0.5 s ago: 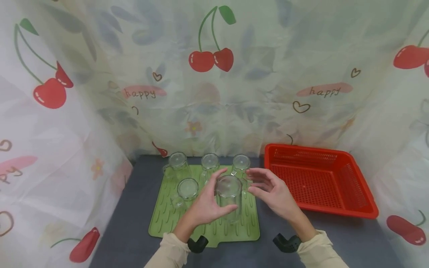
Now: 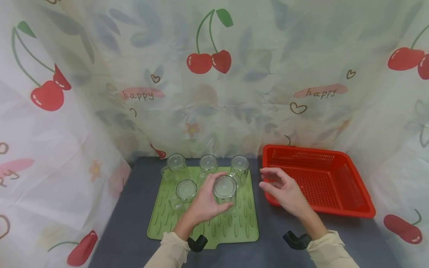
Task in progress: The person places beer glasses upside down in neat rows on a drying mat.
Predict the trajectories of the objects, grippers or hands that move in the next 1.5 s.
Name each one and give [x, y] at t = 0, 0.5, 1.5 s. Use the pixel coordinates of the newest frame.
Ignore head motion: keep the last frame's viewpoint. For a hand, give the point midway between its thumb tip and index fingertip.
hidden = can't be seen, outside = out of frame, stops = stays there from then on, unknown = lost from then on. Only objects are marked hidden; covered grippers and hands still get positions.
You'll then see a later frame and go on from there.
right hand: [259, 176] [268, 174] [268, 177]

